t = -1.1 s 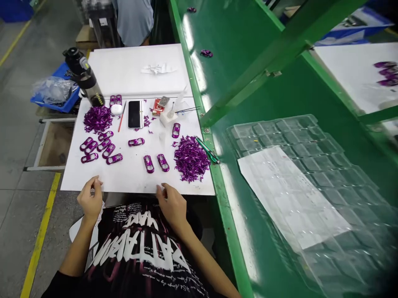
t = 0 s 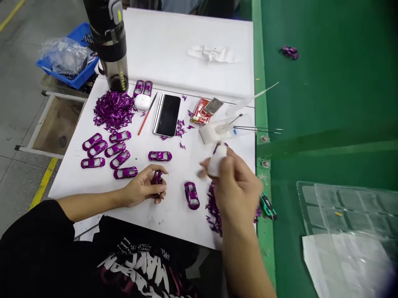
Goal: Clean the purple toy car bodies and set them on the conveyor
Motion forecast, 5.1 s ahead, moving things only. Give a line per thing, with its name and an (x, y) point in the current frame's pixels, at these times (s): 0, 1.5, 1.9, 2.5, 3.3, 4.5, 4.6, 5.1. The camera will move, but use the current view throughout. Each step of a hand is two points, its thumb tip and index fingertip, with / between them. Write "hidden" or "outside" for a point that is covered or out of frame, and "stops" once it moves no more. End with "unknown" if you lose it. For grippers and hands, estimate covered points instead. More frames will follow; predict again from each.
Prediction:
purple toy car body: (157, 180) (156, 179) (158, 187) (158, 188) (158, 188) (150, 213) (144, 226) (143, 225)
white squeeze bottle with long nozzle: (216, 161) hidden (189, 167) stops
left hand: (170, 187)/(167, 173) (168, 190)/(165, 172) (168, 195)/(166, 181) (162, 190)/(170, 175) (161, 180)/(167, 178) (152, 240)/(155, 203) (144, 243)/(145, 205) (151, 242)/(146, 237)

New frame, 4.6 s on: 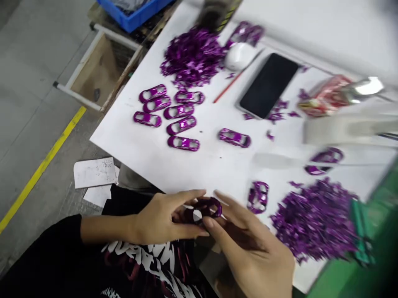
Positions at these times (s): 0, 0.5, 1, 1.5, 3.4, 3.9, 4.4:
purple toy car body: (199, 211) (184, 207) (184, 207) (192, 209) (228, 184) (227, 182) (224, 180)
white squeeze bottle with long nozzle: (271, 161) (271, 161) (271, 161) (271, 161) hidden hidden (386, 213)
left hand: (208, 232)/(205, 188) (196, 229)/(189, 221) (194, 229)/(186, 221) (202, 221)/(213, 197) (254, 211)/(247, 173) (256, 206)/(246, 173) (248, 196)/(245, 172)
right hand: (202, 214)/(213, 193) (183, 209)/(182, 205) (181, 206)/(188, 196) (208, 211)/(201, 205) unknown

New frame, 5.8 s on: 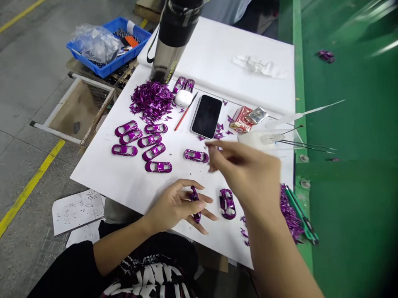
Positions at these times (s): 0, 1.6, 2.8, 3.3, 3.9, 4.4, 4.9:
purple toy car body: (195, 204) (182, 203) (192, 209) (192, 209) (187, 211) (185, 214) (186, 214)
thin metal needle: hidden hidden (250, 220) (233, 213) hidden hidden hidden
left hand: (211, 204)/(204, 191) (210, 217)/(204, 182) (203, 213)/(209, 204) (203, 212)/(208, 203) (209, 214)/(211, 205) (209, 217)/(215, 208) (210, 217)/(216, 208)
right hand: (208, 150)/(203, 148) (210, 214)/(206, 206) (286, 215)/(298, 202) (241, 210)/(255, 202) outside (326, 183)/(331, 184) outside

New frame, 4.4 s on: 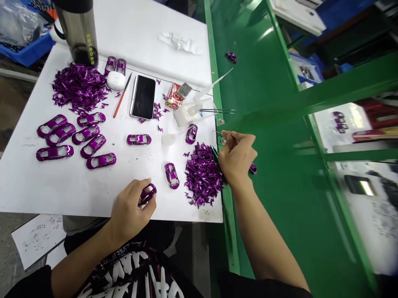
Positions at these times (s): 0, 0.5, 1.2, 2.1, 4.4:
purple toy car body: (147, 195) (148, 194) (150, 192) (329, 171) hidden
purple toy car body: (252, 168) (252, 168) (252, 168) (255, 185) (141, 181)
left hand: (151, 193)/(154, 183) (152, 192)/(154, 182) (145, 203)/(143, 182) (167, 195)/(171, 189) (150, 184)/(147, 169)
right hand: (227, 136)/(230, 137) (263, 109)/(272, 117) (183, 172)/(177, 165) (255, 190)/(254, 196) unknown

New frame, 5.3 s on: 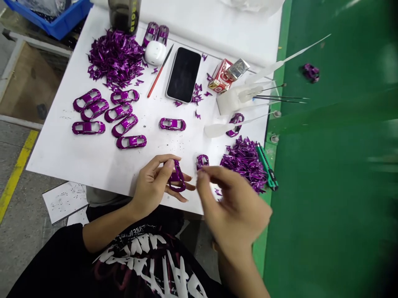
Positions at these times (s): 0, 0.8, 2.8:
purple toy car body: (175, 175) (169, 179) (152, 212)
left hand: (179, 161)/(181, 161) (170, 164)/(172, 166) (159, 221)/(163, 209)
right hand: (203, 171)/(204, 164) (165, 181)/(172, 164) (145, 213)/(155, 208)

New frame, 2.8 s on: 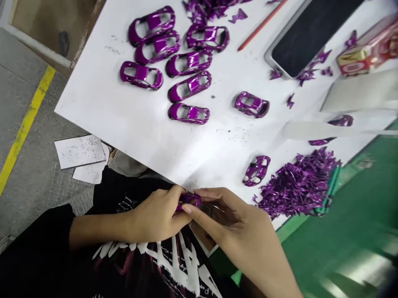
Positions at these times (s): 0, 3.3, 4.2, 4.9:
purple toy car body: (188, 201) (245, 160) (241, 170) (249, 175)
white squeeze bottle with long nozzle: (308, 130) (383, 151) hidden (331, 123)
left hand: (195, 212)/(198, 200) (275, 180)/(272, 150) (293, 193)/(266, 157) (275, 201)/(270, 167)
right hand: (186, 202)/(193, 198) (368, 151)/(385, 135) (293, 19)/(276, 15) (267, 184)/(265, 173)

